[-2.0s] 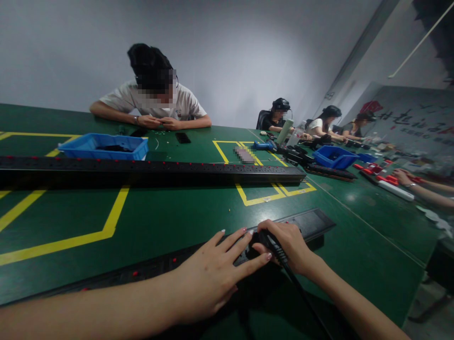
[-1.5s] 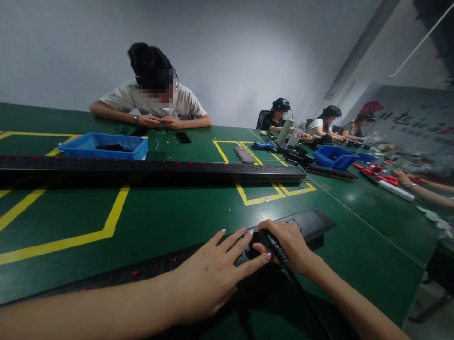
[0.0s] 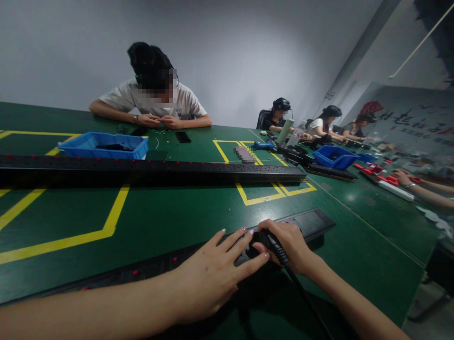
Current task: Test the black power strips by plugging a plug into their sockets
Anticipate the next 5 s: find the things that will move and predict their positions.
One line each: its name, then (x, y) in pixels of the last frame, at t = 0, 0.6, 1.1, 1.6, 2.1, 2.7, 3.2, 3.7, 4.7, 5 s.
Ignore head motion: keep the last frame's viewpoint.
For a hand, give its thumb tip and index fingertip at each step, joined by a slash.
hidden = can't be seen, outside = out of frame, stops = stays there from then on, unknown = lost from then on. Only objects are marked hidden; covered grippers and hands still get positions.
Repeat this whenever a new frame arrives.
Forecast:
black plug with cable: (267, 239) (267, 239) (267, 240) (267, 240) (268, 241) (268, 241) (267, 241) (267, 241) (267, 240) (303, 213)
left hand: (230, 285)/(269, 256) (231, 281)/(264, 247) unknown
right hand: (259, 243)/(259, 232) (262, 246)/(260, 233) (261, 245)/(260, 232) (261, 245)/(260, 232) (264, 249)/(259, 233) (266, 248)/(259, 233) (266, 247)/(259, 234) (267, 247)/(260, 233) (263, 247)/(258, 233) (303, 205)/(295, 206)

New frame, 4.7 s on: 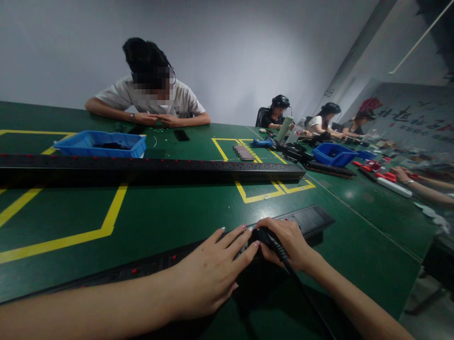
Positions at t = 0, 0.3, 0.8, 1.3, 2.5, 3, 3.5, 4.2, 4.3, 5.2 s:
black plug with cable: (267, 237) (302, 210) (261, 241) (250, 231) (246, 248) stops
long black power strip with red buttons: (175, 259) (174, 259) (157, 264) (154, 266) (154, 269) (158, 267) (157, 268) stops
left hand: (233, 283)/(259, 247) (239, 281)/(255, 247) (227, 274)/(232, 227) (226, 276)/(232, 230) (224, 277)/(237, 233) (217, 277)/(236, 235) (222, 276)/(236, 234) stops
right hand: (262, 244)/(257, 231) (302, 202)/(294, 203) (250, 232)/(252, 228) (239, 225)/(245, 227) (240, 250)/(239, 236) (242, 251)/(239, 232) stops

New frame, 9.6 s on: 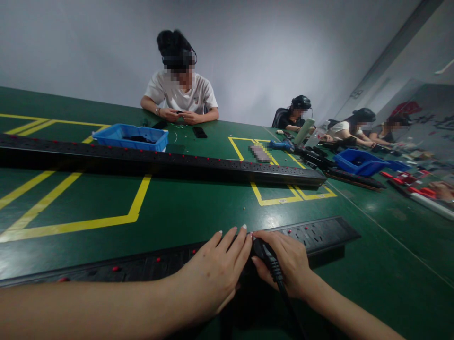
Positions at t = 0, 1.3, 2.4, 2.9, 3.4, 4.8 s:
black plug with cable: (264, 252) (264, 252) (264, 252) (264, 250) (345, 234) (270, 269)
long black power strip with red buttons: (176, 262) (176, 261) hidden (175, 262) (174, 263) (164, 286)
right hand: (258, 257)/(254, 237) (257, 256)/(254, 237) (256, 258)/(254, 238) (256, 252)/(255, 236) (344, 224)/(333, 206) (261, 278)/(263, 257)

